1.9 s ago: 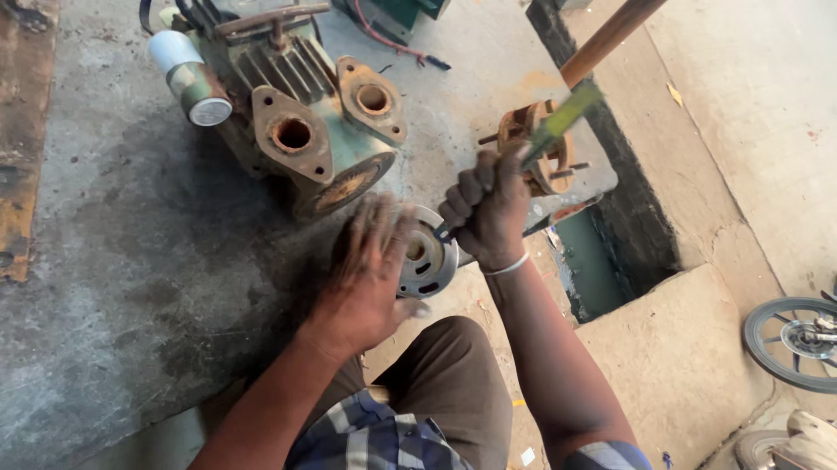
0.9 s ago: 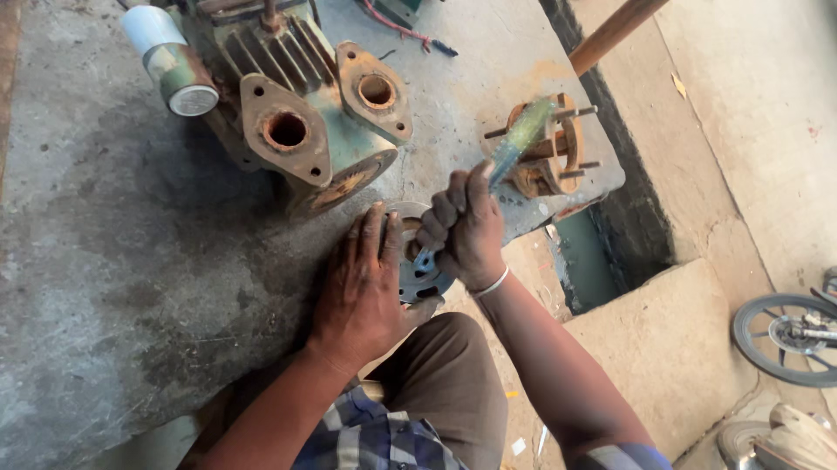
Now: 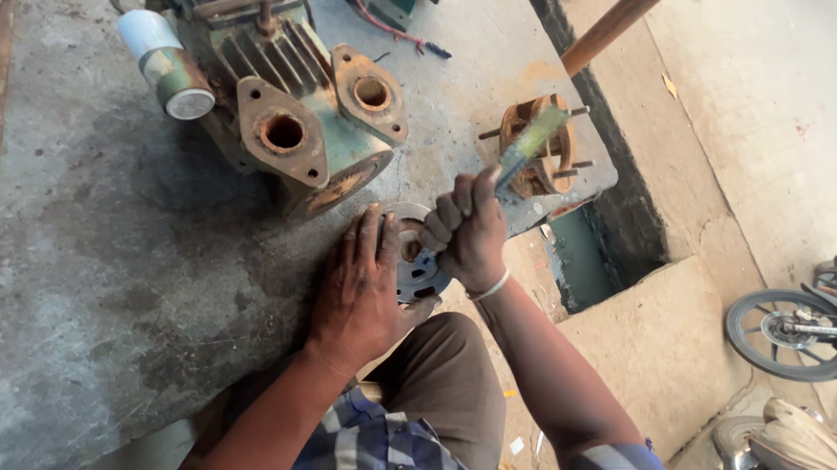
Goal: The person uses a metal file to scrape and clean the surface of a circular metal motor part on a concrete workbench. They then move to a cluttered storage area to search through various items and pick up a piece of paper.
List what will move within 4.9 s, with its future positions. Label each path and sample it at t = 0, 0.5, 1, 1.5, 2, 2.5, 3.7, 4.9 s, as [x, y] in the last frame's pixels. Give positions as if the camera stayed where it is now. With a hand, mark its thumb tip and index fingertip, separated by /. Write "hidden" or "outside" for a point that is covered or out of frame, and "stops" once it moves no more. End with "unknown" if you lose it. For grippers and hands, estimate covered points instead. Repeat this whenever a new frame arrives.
flat metal file with yellow-green end: [497, 179] [500, 186] [535, 177] [541, 171] [553, 157] [497, 184] [488, 190] [567, 162]
right hand: [512, 161]/[481, 205] [505, 176]/[474, 213] [516, 176]/[481, 206] [531, 173]/[489, 212] [545, 150]/[502, 203] [493, 182]/[472, 208] [494, 181]/[469, 225] [543, 164]/[505, 210]

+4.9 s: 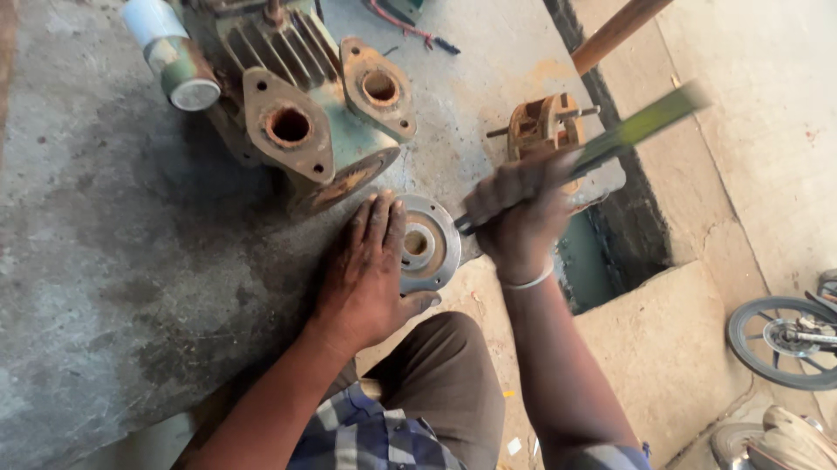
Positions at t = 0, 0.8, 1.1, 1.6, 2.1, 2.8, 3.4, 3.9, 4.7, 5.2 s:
flat metal file with yellow-green end: [578, 161] [497, 179] [520, 181] [539, 177] [572, 177] [537, 306] [458, 302] [455, 301] [456, 285] [514, 297]
round slotted metal plate: [415, 243] [417, 243] [414, 247] [416, 243] [418, 240] [422, 246] [429, 245] [427, 244] [419, 251] [409, 263]
left hand: [431, 301]/[395, 205] [429, 298]/[399, 197] [432, 306]/[403, 196] [429, 298]/[403, 194] [431, 299]/[404, 195] [411, 288]/[431, 254] [424, 303]/[439, 255] [462, 301]/[436, 204] [451, 304]/[418, 218] [439, 320]/[412, 222]
right hand: [553, 162]/[513, 209] [502, 166]/[477, 208] [513, 177]/[483, 207] [524, 177]/[492, 203] [554, 158]/[511, 207] [549, 290]/[520, 311] [462, 291]/[452, 319] [467, 293]/[445, 313] [463, 276]/[442, 285] [541, 286]/[509, 298]

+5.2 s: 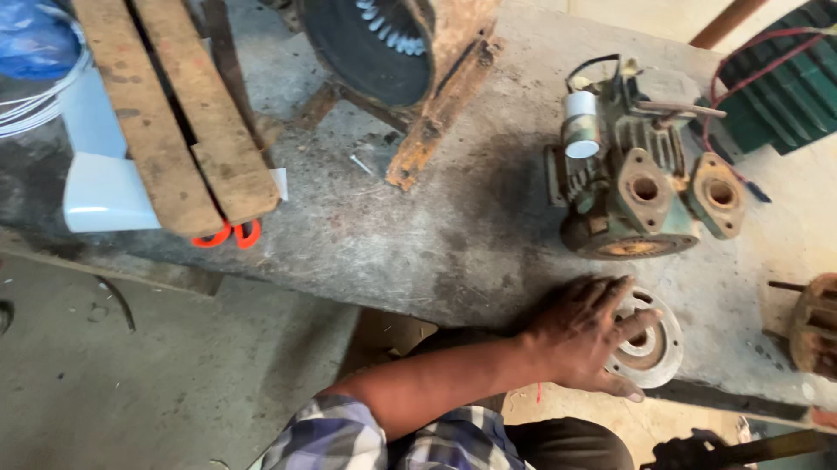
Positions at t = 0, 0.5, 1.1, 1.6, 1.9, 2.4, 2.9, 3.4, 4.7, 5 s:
flat metal file with yellow-green end: [713, 454] outside [820, 355] outside [822, 351] [777, 344] [745, 328] outside [786, 331] outside
round slotted metal plate: [637, 338] [641, 336] [634, 338] [638, 335] [641, 334] [640, 337] [619, 333] [641, 335] stops
left hand: [637, 403]/[661, 308] [636, 399]/[648, 285] [629, 393]/[637, 288] [633, 391]/[642, 285] [636, 391]/[646, 285] [626, 395]/[639, 287] [616, 385]/[641, 283] [599, 371]/[647, 328] [635, 386]/[642, 294] [640, 387]/[640, 295]
right hand: [759, 466]/[703, 452] outside/[807, 406] outside/[765, 356] outside/[773, 353] [806, 328]/[740, 339] [811, 336]/[741, 348] [767, 320]/[714, 329] outside/[807, 411] [810, 318]/[744, 338] [829, 337]/[755, 341]

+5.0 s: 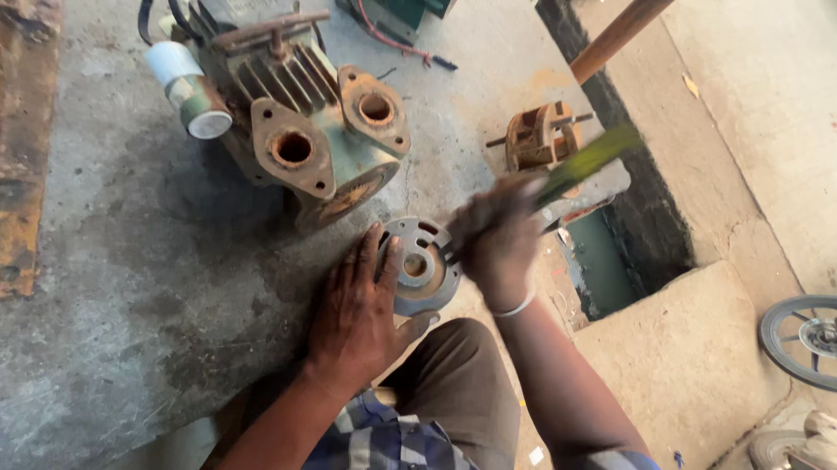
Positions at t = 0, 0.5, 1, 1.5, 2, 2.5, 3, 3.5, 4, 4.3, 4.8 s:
flat metal file with yellow-green end: [538, 195] [536, 169] [503, 192] [514, 222] [539, 238] [566, 227] [553, 221] [511, 221] [511, 211] [521, 212] [536, 215]
right hand: [528, 188]/[489, 219] [512, 161]/[483, 211] [484, 182]/[472, 217] [531, 200]/[495, 236] [542, 229]/[502, 254] [558, 208]/[509, 250] [543, 209]/[504, 242] [506, 211]/[482, 218] [516, 195]/[485, 231] [511, 208]/[482, 226] [521, 204]/[487, 232]

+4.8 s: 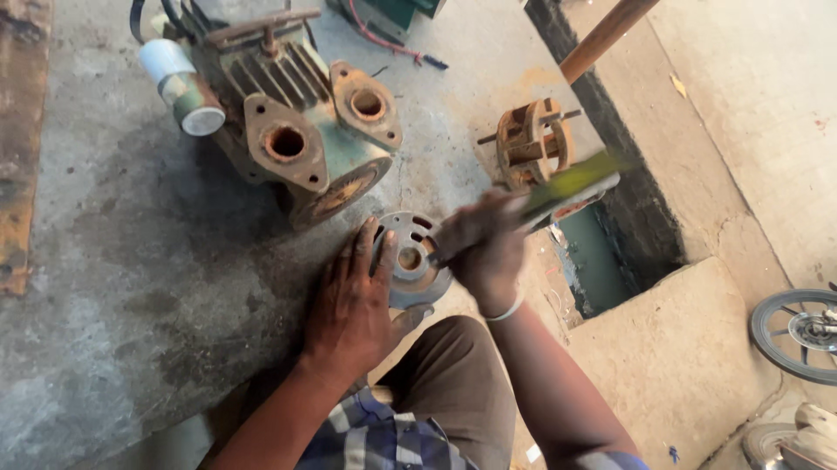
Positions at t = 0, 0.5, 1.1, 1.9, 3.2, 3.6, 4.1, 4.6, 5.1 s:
flat metal file with yellow-green end: [526, 209] [555, 222] [588, 315] [545, 205] [525, 189] [488, 200] [502, 209] [517, 212] [554, 239]
round slotted metal plate: [409, 260] [409, 259] [404, 255] [389, 260] [392, 263] [391, 265] [391, 264] stops
left hand: [427, 311]/[387, 228] [426, 313]/[398, 230] [414, 304]/[415, 265] [419, 314]/[367, 222] [411, 319]/[380, 219] [410, 316]/[379, 217] [410, 319]/[380, 219] [413, 311]/[376, 216] [412, 320]/[370, 220]
right hand: [511, 198]/[478, 226] [560, 209]/[517, 238] [603, 297]/[568, 320] [560, 193]/[522, 230] [480, 200]/[455, 225] [492, 180]/[463, 221] [486, 200]/[461, 235] [499, 196]/[468, 226] [586, 257]/[525, 242]

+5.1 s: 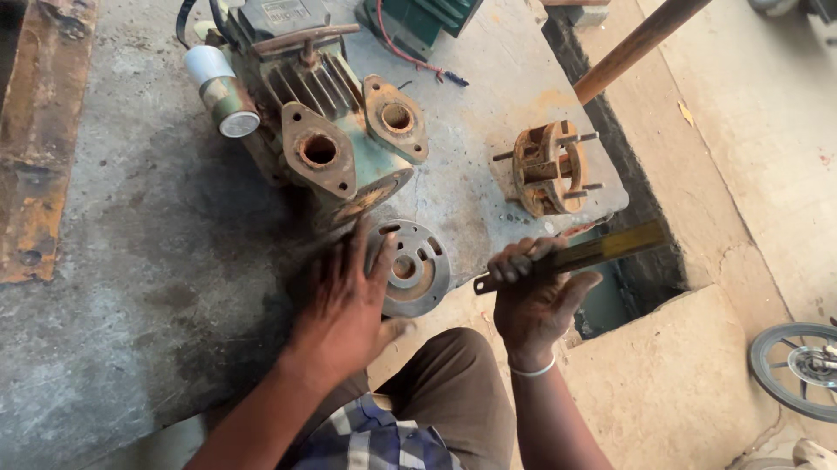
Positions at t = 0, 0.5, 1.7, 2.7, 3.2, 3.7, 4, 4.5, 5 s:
flat metal file with yellow-green end: [570, 258] [590, 255] [520, 203] [546, 207] [562, 204] [551, 205] [499, 198] [498, 191] [500, 200]
round slotted metal plate: [404, 268] [430, 276] stops
left hand: [424, 330]/[388, 229] [453, 329]/[409, 226] [453, 329]/[400, 233] [450, 333]/[403, 230] [452, 334]/[404, 232] [452, 331]/[403, 231] [450, 333]/[407, 228] [446, 337]/[408, 230] [449, 332]/[405, 231]
right hand: [602, 279]/[541, 260] [627, 271]/[564, 262] [530, 177]/[497, 209] [523, 204]/[493, 227] [516, 205]/[484, 222] [530, 196]/[493, 223] [521, 187]/[488, 215] [502, 186]/[479, 205] [506, 201]/[484, 211]

